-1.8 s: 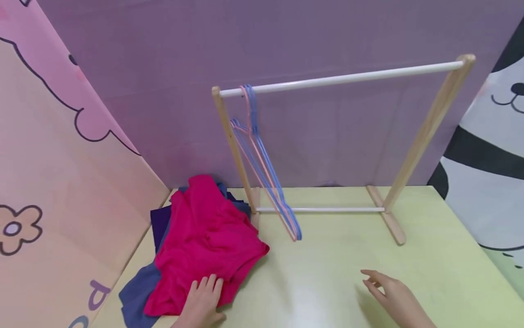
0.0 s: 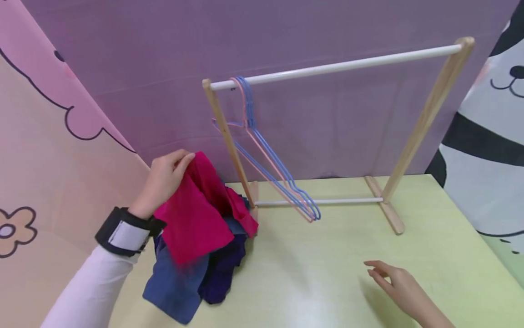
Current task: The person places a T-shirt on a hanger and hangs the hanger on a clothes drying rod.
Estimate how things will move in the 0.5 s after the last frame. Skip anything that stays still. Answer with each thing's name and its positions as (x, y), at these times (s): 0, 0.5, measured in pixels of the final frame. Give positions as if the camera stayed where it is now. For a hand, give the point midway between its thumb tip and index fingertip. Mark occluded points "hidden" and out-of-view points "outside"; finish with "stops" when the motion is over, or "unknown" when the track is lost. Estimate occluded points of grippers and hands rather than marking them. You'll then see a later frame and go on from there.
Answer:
magenta T-shirt: (199, 211) (221, 181)
left hand: (197, 159) (212, 116)
right hand: (367, 267) (359, 259)

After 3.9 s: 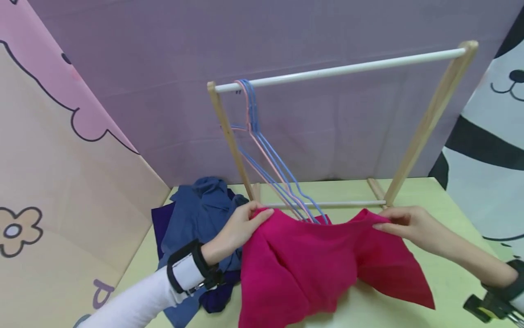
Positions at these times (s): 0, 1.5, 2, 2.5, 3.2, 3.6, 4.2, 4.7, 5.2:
magenta T-shirt: (319, 262) (315, 268) (313, 268) (307, 265) (305, 266) (306, 268) (306, 274) stops
blue wire hanger: (260, 137) (262, 133) (293, 112) (351, 137) (408, 179) (397, 206) (408, 218) (382, 216) (330, 232)
left hand: (272, 214) (291, 243) (283, 241) (273, 236) (273, 238) (273, 241) (271, 244) (276, 250) (285, 249)
right hand: (376, 226) (298, 167) (330, 153) (390, 175) (464, 209) (462, 226) (468, 228) (439, 226) (383, 237)

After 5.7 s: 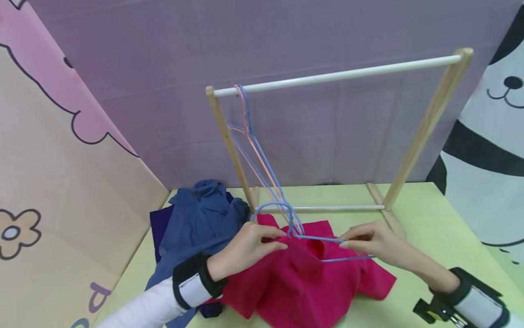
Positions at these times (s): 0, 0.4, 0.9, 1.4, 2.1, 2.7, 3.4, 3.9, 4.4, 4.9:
magenta T-shirt: (301, 281) (299, 280) (295, 277) (294, 273) (293, 271) (293, 272) (298, 276) (304, 277) (319, 282) (344, 285)
blue wire hanger: (293, 236) (286, 232) (279, 225) (263, 217) (256, 221) (267, 222) (280, 228) (289, 231) (310, 237) (341, 236)
left hand: (289, 243) (282, 239) (274, 229) (262, 224) (253, 225) (266, 228) (278, 235) (288, 237) (307, 242) (305, 246)
right hand: (342, 245) (345, 242) (328, 243) (345, 263) (379, 253) (358, 248) (350, 255) (347, 255) (353, 258) (392, 260)

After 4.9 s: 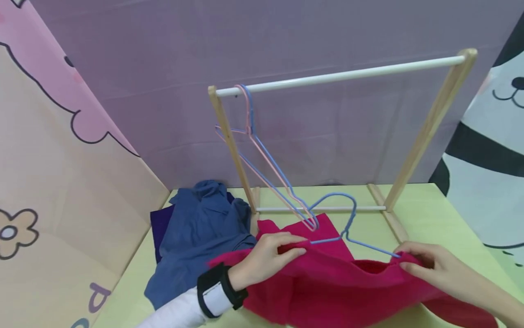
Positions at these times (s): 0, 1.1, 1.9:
magenta T-shirt: (348, 287) (393, 263) (413, 184)
blue wire hanger: (345, 237) (403, 201) (433, 102)
left hand: (309, 247) (285, 256) (270, 259)
right hand: (396, 262) (461, 230) (485, 137)

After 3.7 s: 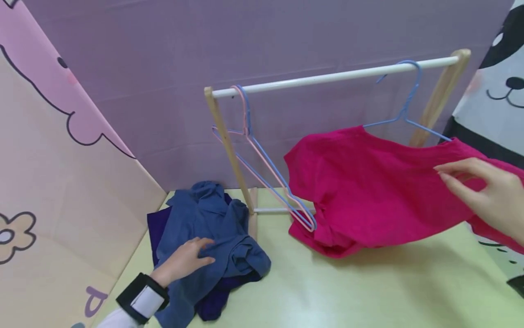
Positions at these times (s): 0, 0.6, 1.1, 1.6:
slate blue T-shirt: (206, 235) (206, 235) (213, 239) (218, 229)
left hand: (216, 251) (220, 254) (212, 244) (203, 194)
right hand: (441, 174) (393, 234) (390, 251) (394, 254)

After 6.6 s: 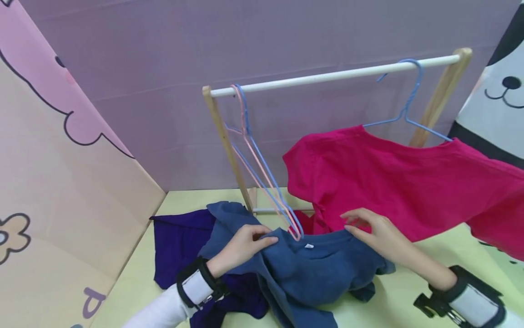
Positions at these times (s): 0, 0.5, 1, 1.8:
blue wire hanger: (249, 136) (249, 136) (251, 136) (292, 121)
right hand: (343, 223) (281, 193) (282, 176) (326, 160)

